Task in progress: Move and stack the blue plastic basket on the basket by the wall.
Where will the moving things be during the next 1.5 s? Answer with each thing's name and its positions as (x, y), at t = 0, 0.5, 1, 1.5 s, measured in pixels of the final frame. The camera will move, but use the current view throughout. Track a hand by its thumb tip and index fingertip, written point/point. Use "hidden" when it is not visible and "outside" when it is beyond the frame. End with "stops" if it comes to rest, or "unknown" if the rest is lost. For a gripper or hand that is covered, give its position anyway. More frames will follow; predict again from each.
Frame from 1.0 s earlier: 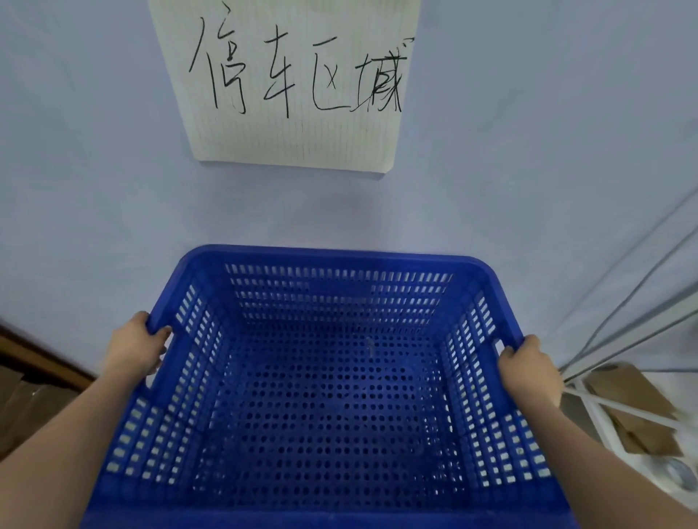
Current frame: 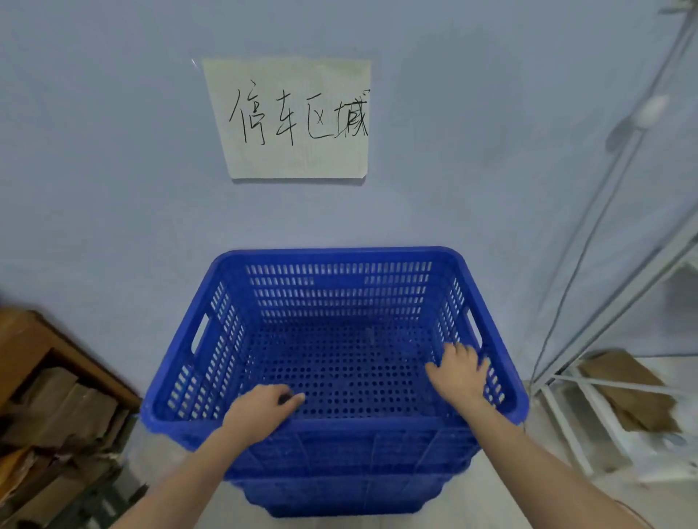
left hand: (302, 393)/(285, 412) (310, 406)/(277, 425) (306, 404)/(275, 423) (290, 396)/(273, 430)
right hand: (430, 366)/(444, 358) (384, 390)/(402, 420) (383, 392)/(403, 424) (395, 400)/(402, 420)

